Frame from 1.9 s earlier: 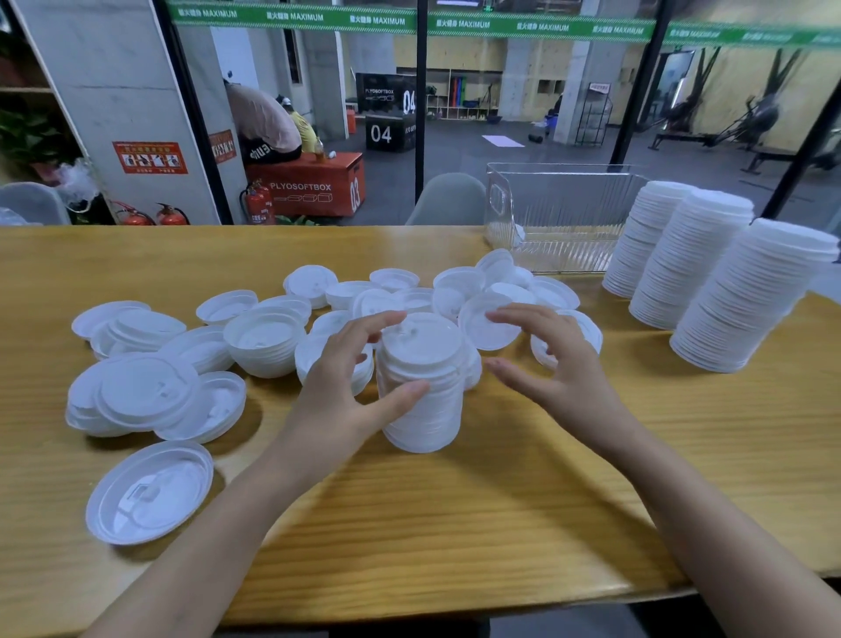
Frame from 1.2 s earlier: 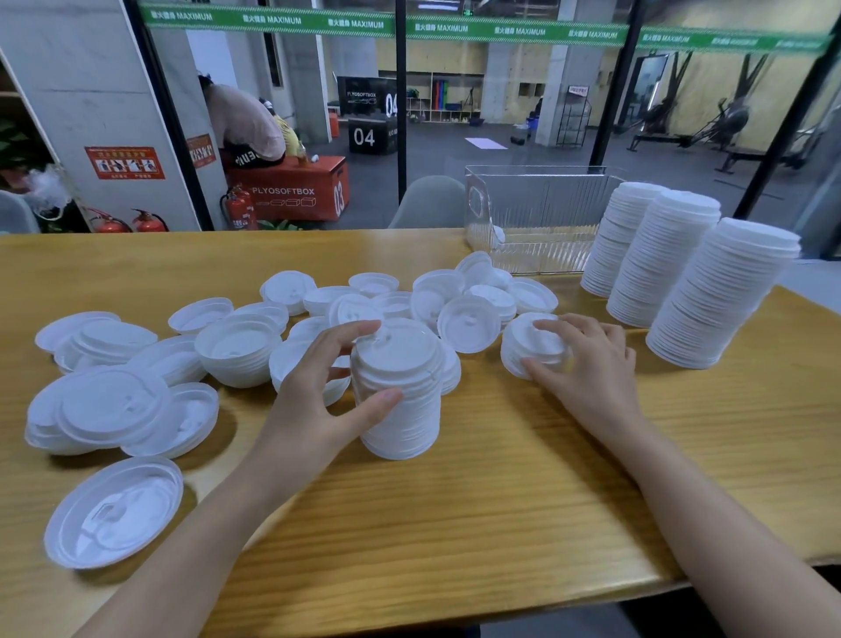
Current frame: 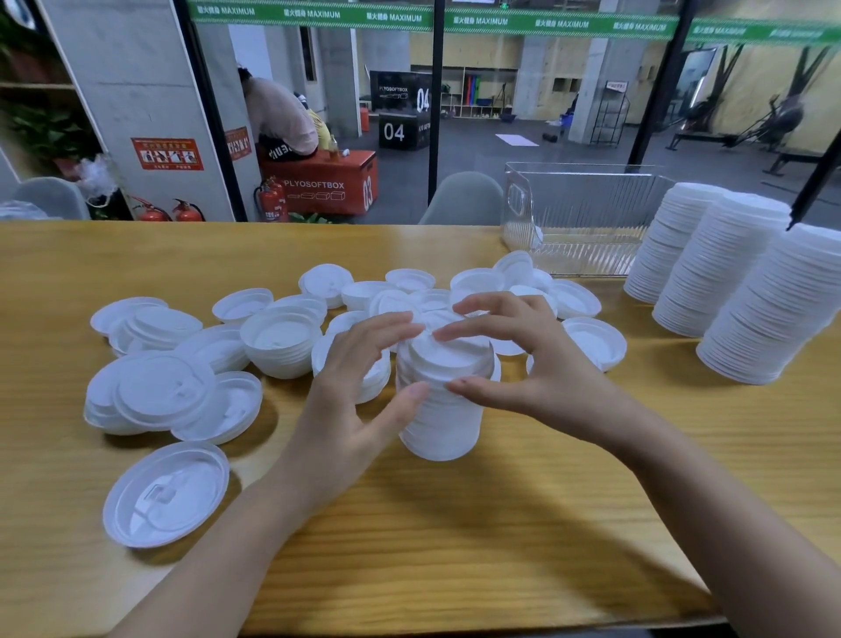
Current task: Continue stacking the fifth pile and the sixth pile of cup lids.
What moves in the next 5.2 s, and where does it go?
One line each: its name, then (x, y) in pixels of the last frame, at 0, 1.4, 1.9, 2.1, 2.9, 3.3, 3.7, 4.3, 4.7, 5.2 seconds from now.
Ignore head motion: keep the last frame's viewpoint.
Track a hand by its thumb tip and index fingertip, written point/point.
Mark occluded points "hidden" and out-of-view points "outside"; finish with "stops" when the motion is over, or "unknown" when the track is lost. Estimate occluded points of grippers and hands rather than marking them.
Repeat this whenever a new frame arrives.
white cup lid: hidden (529, 313) (447, 331) stops
white cup lid: hidden hidden hidden hidden hidden (552, 352) (542, 383) (549, 367) (541, 368) (483, 302)
white cup lid: (594, 343) (594, 343) (594, 343) (594, 343) (588, 343) (577, 360) (569, 369) (555, 389) (541, 406) (541, 406)
left hand: (424, 385)/(425, 328) (411, 390)/(410, 331) (407, 385)/(407, 328) (408, 386)/(414, 343) (410, 391)/(418, 344) (410, 391)/(418, 346) (411, 392)/(417, 342) (411, 392)/(416, 338) (410, 393)/(414, 338) (411, 391)/(406, 327)
right hand: (449, 386)/(435, 332) (541, 347)/(528, 304) (458, 376)/(447, 322) (458, 382)/(444, 326) (572, 365)/(584, 343) (571, 342)/(566, 351) (556, 380)/(553, 356) (546, 391)/(549, 360) (534, 394)/(534, 362) (484, 338)/(485, 296)

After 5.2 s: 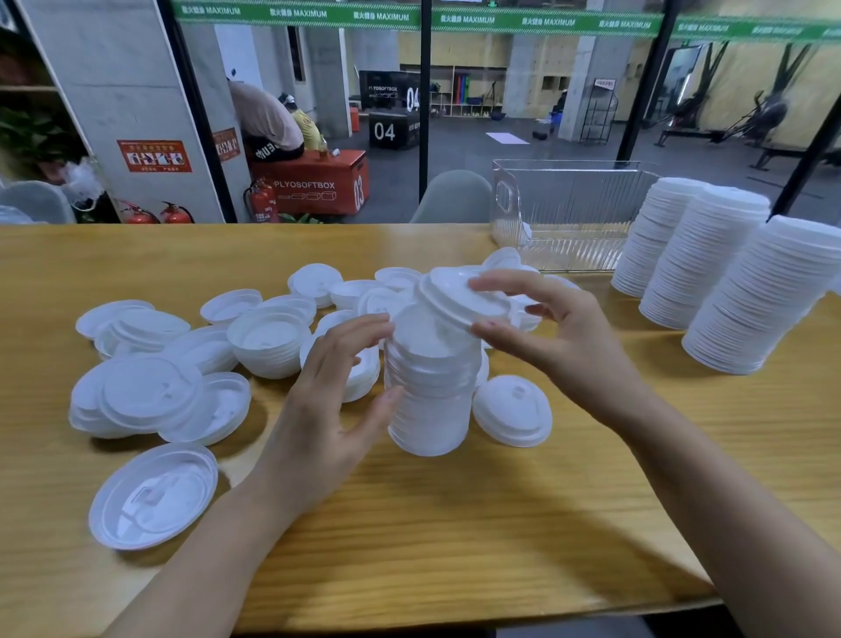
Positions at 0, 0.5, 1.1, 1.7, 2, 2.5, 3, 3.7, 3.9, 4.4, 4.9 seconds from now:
tall stack of white lids: (431, 389) (431, 389) (431, 389) (431, 389) (431, 389) (431, 389) (431, 378) (492, 370) stops
white cup lid: (467, 297) (433, 326) (433, 327) (433, 327) hidden hidden hidden hidden hidden hidden hidden
white cup lid: (513, 409) (513, 409) (512, 411) (522, 349) (448, 308) (426, 321) (431, 319) (503, 312) stops
white cup lid: (335, 358) (335, 358) (335, 358) (335, 358) (335, 358) (335, 358) (335, 358) (337, 369) (341, 366) (380, 417) (406, 430)
left hand: (397, 387)/(391, 324) (397, 387)/(395, 328) (400, 387)/(395, 326) (400, 387)/(394, 324) (396, 387)/(381, 313) (398, 387)/(380, 313) (388, 381)/(373, 312) (359, 399)/(359, 357) (342, 391)/(357, 353) (343, 362)/(350, 353) (391, 407)/(378, 351)
right hand: (467, 333)/(468, 291) (444, 366)/(432, 319) (515, 443)/(504, 378) (533, 373)/(516, 336) (456, 345)/(446, 294) (440, 356)/(425, 304) (438, 467)/(462, 354) (482, 440)/(511, 372) (484, 441)/(513, 369) (488, 443)/(518, 355) (491, 444)/(530, 333)

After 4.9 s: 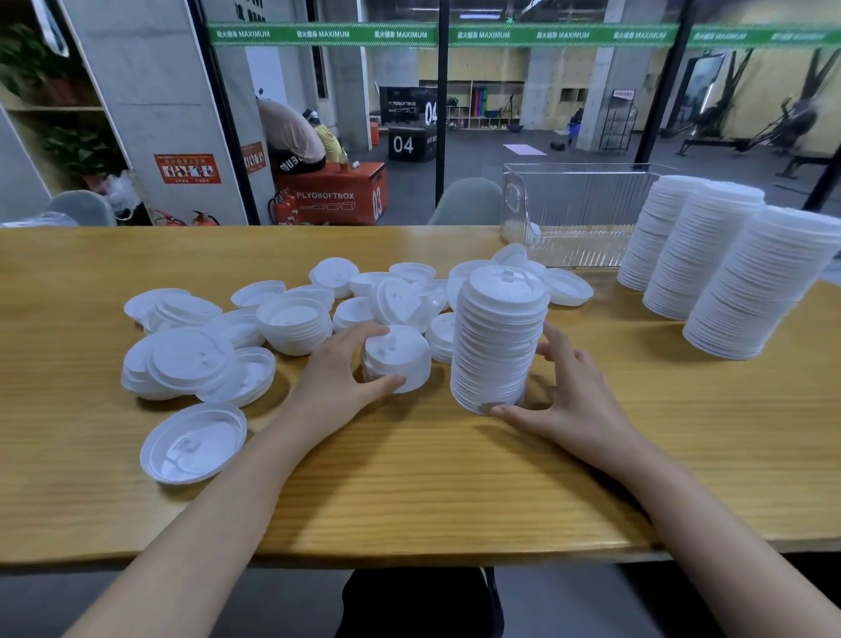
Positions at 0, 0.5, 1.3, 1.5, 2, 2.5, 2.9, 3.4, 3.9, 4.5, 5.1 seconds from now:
white cup lid: (396, 346) (390, 340) (389, 335) (386, 305) (501, 272) (507, 283) (504, 282) (504, 282) (504, 282) hidden hidden
white cup lid: hidden hidden hidden (409, 356) (409, 356) (409, 356) (409, 356) (403, 352) (410, 282) (510, 275) (504, 276)
left hand: (401, 378)/(390, 329) (393, 359)/(383, 326) (394, 356)/(385, 321) (408, 330)/(382, 295) (510, 305)/(500, 258) (516, 315)/(506, 267) (420, 343)/(402, 301) (418, 357)/(389, 330) (412, 291)/(403, 269) (513, 301)/(502, 259) (469, 300)/(456, 256)
right hand: (491, 412)/(529, 312) (494, 420)/(522, 316) (492, 414)/(527, 312) (506, 396)/(536, 300) (562, 327)/(563, 283) (555, 334)/(553, 288) (552, 337)/(550, 290) (550, 342)/(550, 295) (550, 343)/(553, 294) stops

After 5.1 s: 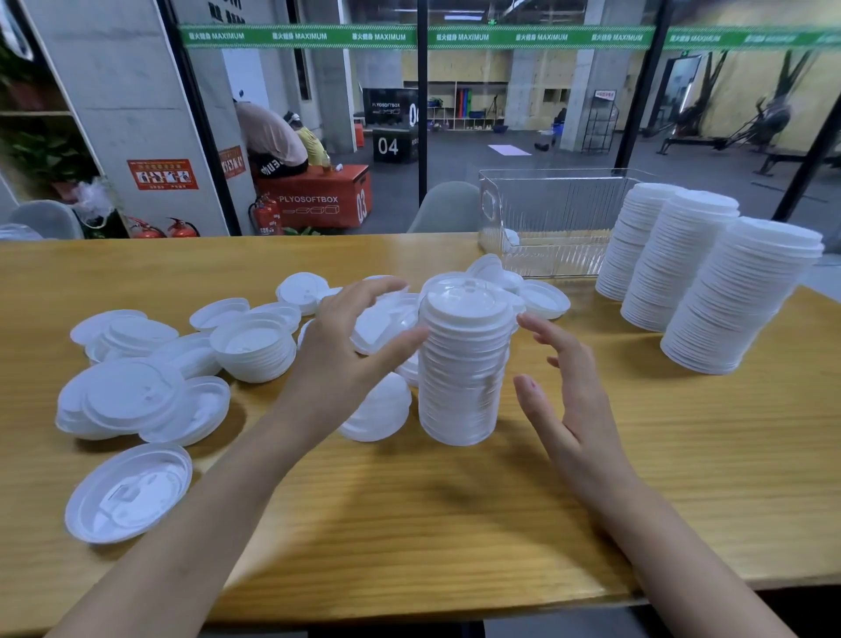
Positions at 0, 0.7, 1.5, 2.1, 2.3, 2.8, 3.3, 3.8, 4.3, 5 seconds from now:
white cup lid: (381, 396) (372, 391) (459, 282) (474, 297) (472, 296) (468, 299) (468, 299) (468, 299) hidden hidden
white cup lid: hidden hidden (376, 410) (376, 410) (376, 410) (376, 410) (365, 384) (429, 245) (471, 292) (465, 303)
left hand: (426, 332)/(413, 282) (385, 413)/(372, 368) (454, 311)/(449, 254) (471, 326)/(462, 272) (465, 326)/(463, 272) (375, 428)/(362, 361) (387, 416)/(366, 366) (433, 275)/(413, 221) (482, 328)/(464, 271) (471, 346)/(440, 271)

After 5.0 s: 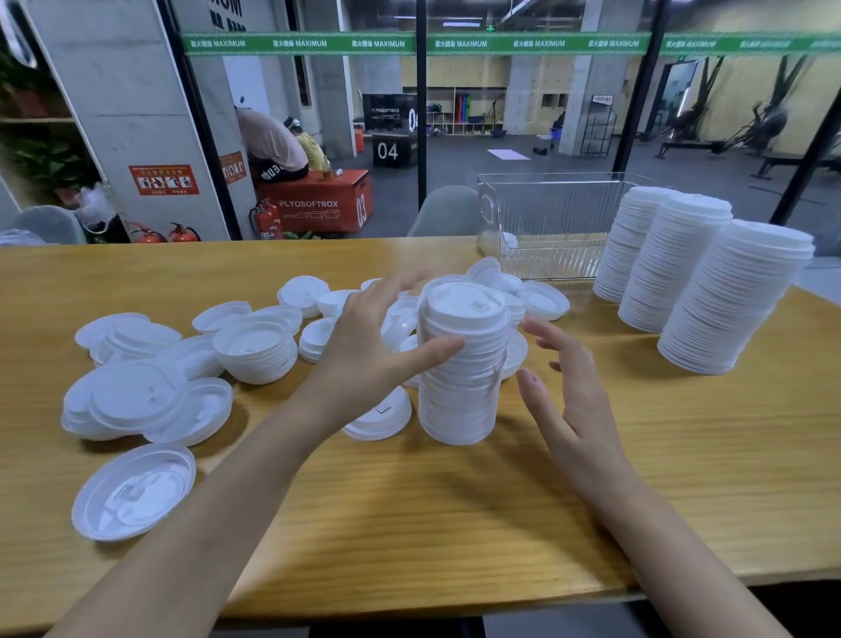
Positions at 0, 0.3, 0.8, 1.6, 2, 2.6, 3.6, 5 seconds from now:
white cup lid: (378, 413) (378, 413) (371, 373) (477, 290) (463, 301) (468, 303) (468, 303) hidden
white cup lid: hidden hidden hidden hidden hidden hidden (541, 356) (468, 296)
white cup lid: (515, 353) (515, 353) (515, 353) (515, 353) (515, 353) (514, 357) (539, 373) (539, 373)
left hand: (469, 345)/(438, 272) (382, 424)/(366, 368) (382, 404)/(369, 354) (489, 325)/(477, 271) (470, 335)/(461, 286) (471, 337)/(455, 279) (466, 340)/(448, 280) (439, 341)/(432, 292)
right hand: (524, 370)/(524, 323) (521, 370)/(520, 323) (519, 372)/(521, 325) (520, 372)/(525, 321) (521, 372)/(524, 323) (523, 374)/(509, 361) (541, 370)/(543, 342) (538, 334)/(541, 290)

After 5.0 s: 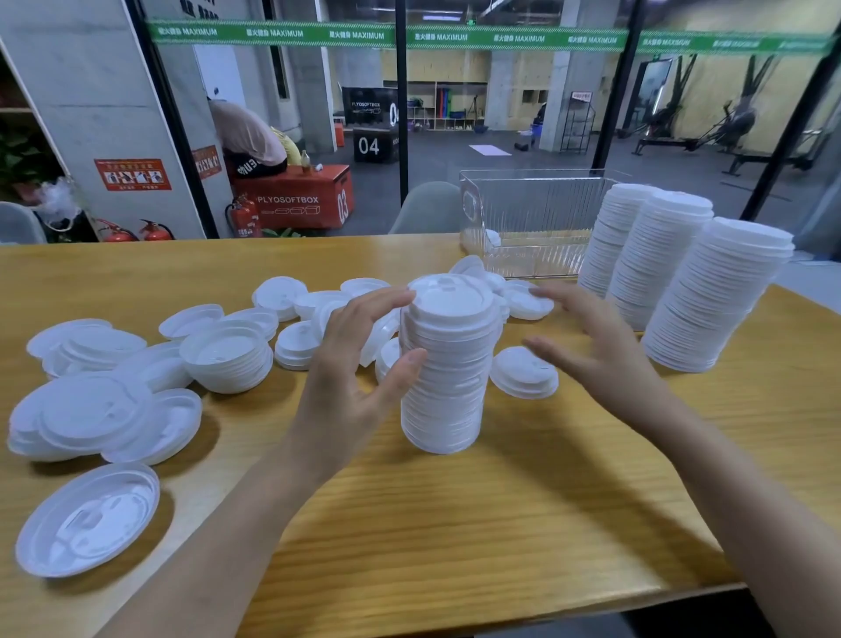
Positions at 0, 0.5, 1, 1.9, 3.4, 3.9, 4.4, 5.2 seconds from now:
white cup lid: (524, 372) (524, 370) (503, 263) (452, 296) (449, 294) (449, 294) (449, 294) hidden
white cup lid: (88, 518) (88, 518) (88, 518) (88, 518) (301, 426) (312, 435) (327, 407) (453, 270)
small pile of white lids: (80, 416) (80, 416) (80, 416) (80, 416) (282, 364) (256, 368) stops
left hand: (421, 349)/(413, 296) (425, 354)/(412, 296) (420, 352)/(404, 290) (392, 352)/(383, 295) (272, 348)/(269, 325) (318, 453)/(318, 388) (362, 443)/(340, 349) (469, 298)/(456, 256)
right hand: (524, 338)/(526, 292) (525, 388)/(526, 360) (524, 290)/(512, 257) (469, 324)/(458, 274) (283, 415)/(292, 367) (383, 486)/(376, 439) (494, 412)/(491, 371) (524, 341)/(507, 315)

